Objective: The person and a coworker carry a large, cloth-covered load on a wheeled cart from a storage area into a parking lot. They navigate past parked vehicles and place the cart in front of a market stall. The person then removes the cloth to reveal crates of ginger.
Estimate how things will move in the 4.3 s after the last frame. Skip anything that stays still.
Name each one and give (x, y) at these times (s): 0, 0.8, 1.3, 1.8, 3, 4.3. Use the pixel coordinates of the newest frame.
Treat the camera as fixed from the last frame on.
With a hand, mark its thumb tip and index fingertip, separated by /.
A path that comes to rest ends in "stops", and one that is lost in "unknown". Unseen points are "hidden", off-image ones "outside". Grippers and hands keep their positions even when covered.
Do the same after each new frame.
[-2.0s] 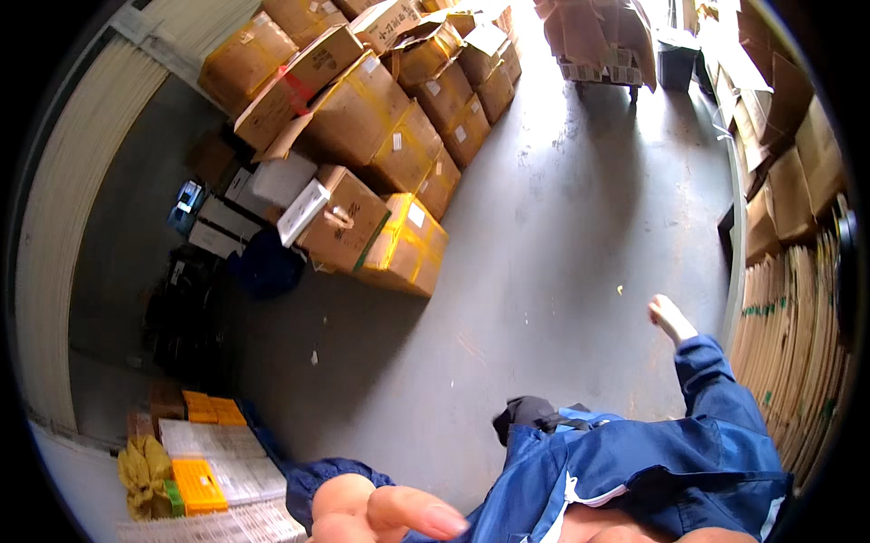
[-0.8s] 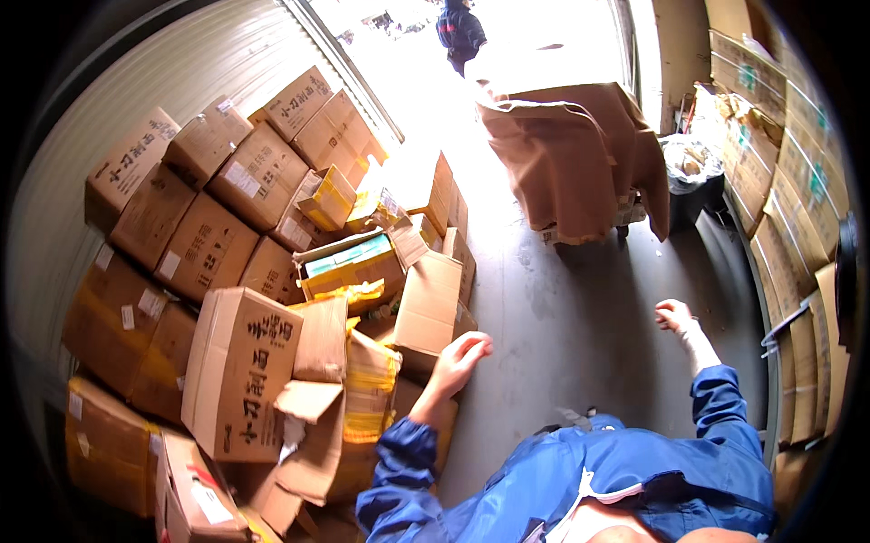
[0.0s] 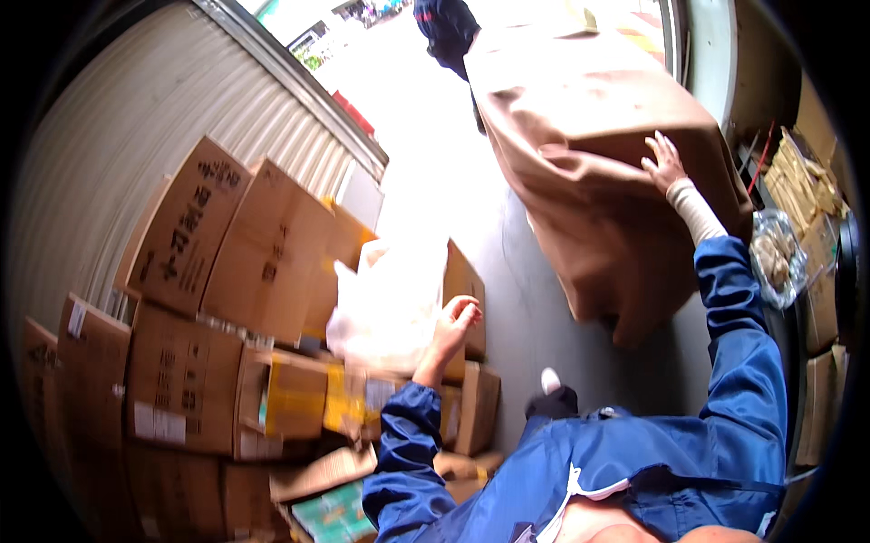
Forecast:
cart with tan cloth-covered load: (609, 170) (531, 84) (525, 82) (525, 74) (511, 53) (511, 35)
left hand: (474, 307)/(478, 304) (479, 94)/(475, 98) (489, 71)/(482, 78) (488, 66)/(485, 73) (481, 45)/(481, 48) (480, 41)/(481, 44)
right hand: (644, 161)/(649, 138) (591, 98)/(597, 101) (639, 120)/(657, 115) (628, 113)/(642, 105) (577, 61)/(584, 55) (549, 45)/(561, 48)

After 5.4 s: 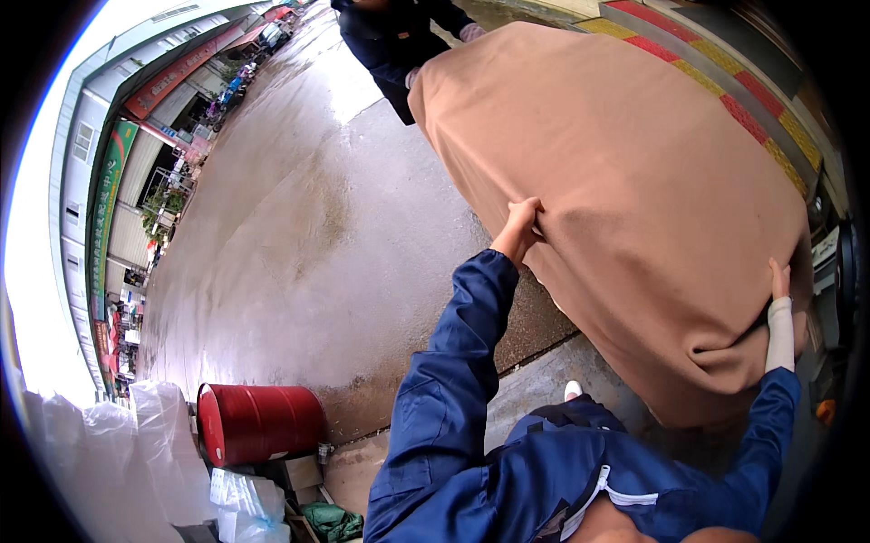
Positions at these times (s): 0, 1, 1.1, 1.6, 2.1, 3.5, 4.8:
cart with tan cloth-covered load: (625, 204) (505, 102) (501, 98) (474, 109) (414, 123) (401, 104) (370, 102)
left hand: (541, 206)/(527, 201) (431, 130)/(430, 131) (425, 127)/(425, 128) (411, 123)/(408, 127) (420, 115)/(402, 109) (362, 118)/(347, 115) (380, 104)/(372, 95)
right hand: (772, 257)/(776, 256) (624, 123)/(647, 125) (615, 118)/(638, 119) (609, 112)/(618, 114) unknown

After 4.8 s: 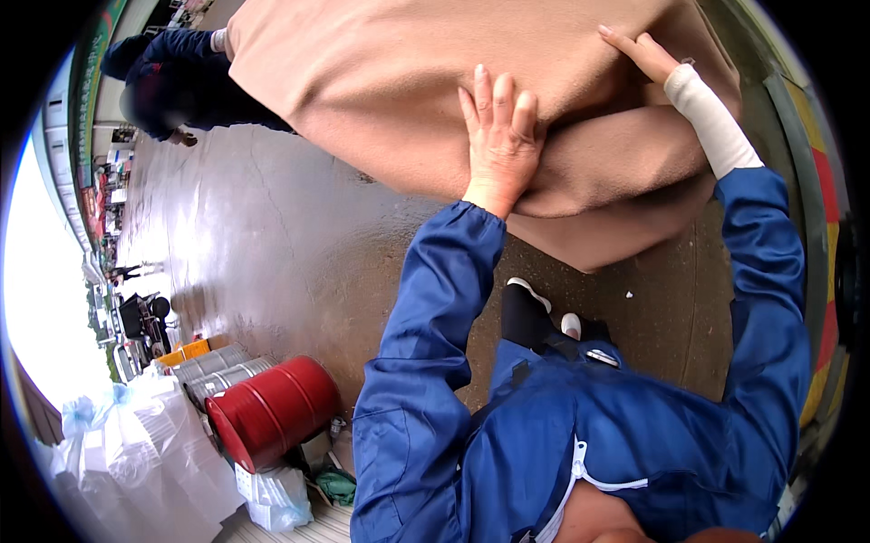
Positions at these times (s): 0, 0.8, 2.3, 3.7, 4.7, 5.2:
cart with tan cloth-covered load: (510, 81) (335, 38) (225, 62) (184, 91) (158, 109) (159, 101)
left hand: (544, 120)/(538, 91) (375, 49)/(356, 39) (225, 74)/(218, 71) (190, 94)/(185, 93) (163, 116)/(159, 115) (160, 115)/(157, 113)
right hand: (610, 34)/(627, 42) outside (230, 43)/(237, 40) (192, 74)/(196, 72) (163, 100)/(166, 99) (160, 104)/(162, 103)

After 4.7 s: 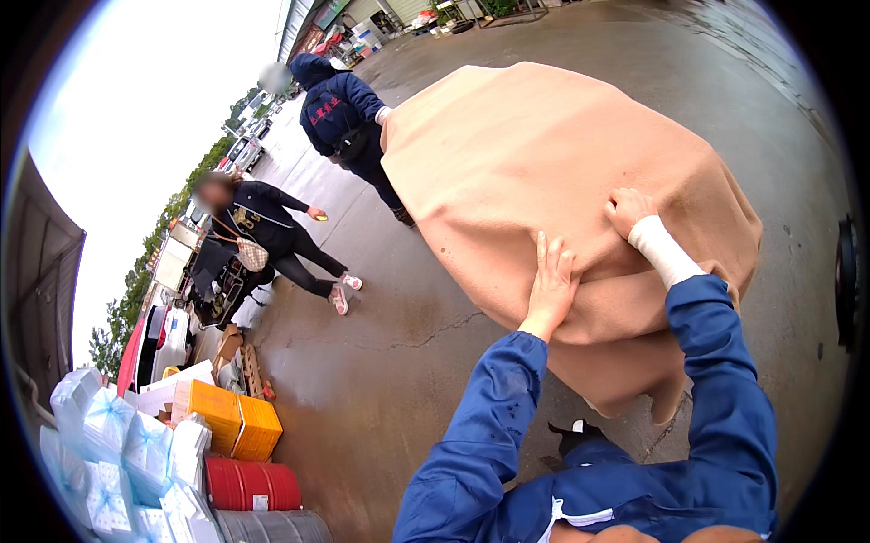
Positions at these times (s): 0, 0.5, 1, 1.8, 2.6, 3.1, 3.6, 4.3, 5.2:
cart with tan cloth-covered load: (571, 210) (575, 158) (534, 185) (420, 144) (365, 123) (348, 131) (340, 130) (327, 131) (313, 128)
left hand: (574, 285)/(571, 263) (548, 220)/(544, 201) (548, 264)/(535, 236) (383, 370)/(383, 373) (348, 285)/(350, 287) (324, 220)/(325, 222) (325, 216)/(326, 219) (305, 179)/(306, 179) (291, 184)/(292, 185)
right hand: (612, 210)/(616, 214) (568, 168)/(572, 171) (573, 163)/(578, 164) (444, 122)/(452, 121) (372, 111)/(377, 112) (361, 111)/(365, 110) (352, 111)/(356, 110) (334, 113)/(337, 111) (315, 116)/(318, 115)

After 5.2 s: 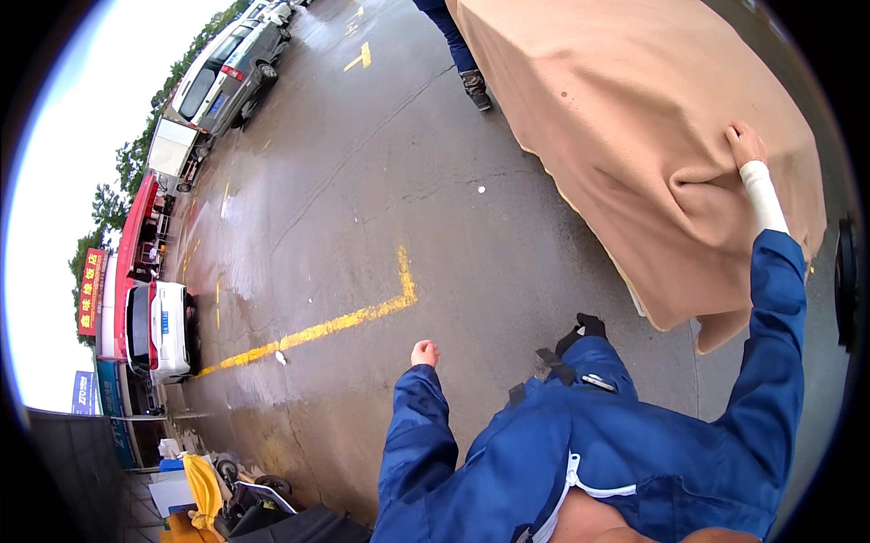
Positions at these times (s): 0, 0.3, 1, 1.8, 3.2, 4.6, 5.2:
cart with tan cloth-covered load: (652, 136) (585, 57) outside outside outside outside outside
left hand: (429, 343)/(430, 342) (451, 225)/(452, 224) (379, 140)/(380, 142) (365, 84)/(366, 87) outside outside outside
right hand: (729, 126)/(731, 124) (646, 38)/(651, 41) outside outside outside outside outside

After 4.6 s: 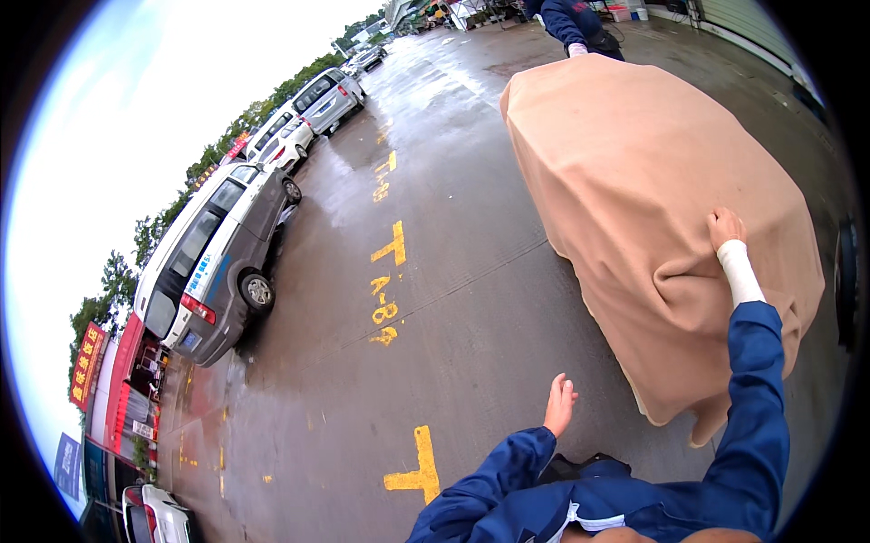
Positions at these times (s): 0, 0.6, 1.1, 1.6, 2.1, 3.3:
cart with tan cloth-covered load: (659, 224) (580, 135) (534, 101) (489, 76) (474, 68) (448, 55)
left hand: (567, 383)/(564, 376) (504, 266)/(508, 270) (439, 220)/(444, 227) (427, 195)/(430, 202) (409, 174)/(411, 178) (408, 118)/(408, 120)
right hand: (714, 214)/(715, 217) (610, 117)/(615, 120) (564, 81)/(570, 83) (503, 73)/(500, 67) (488, 62)/(484, 58) (455, 50)/(452, 48)

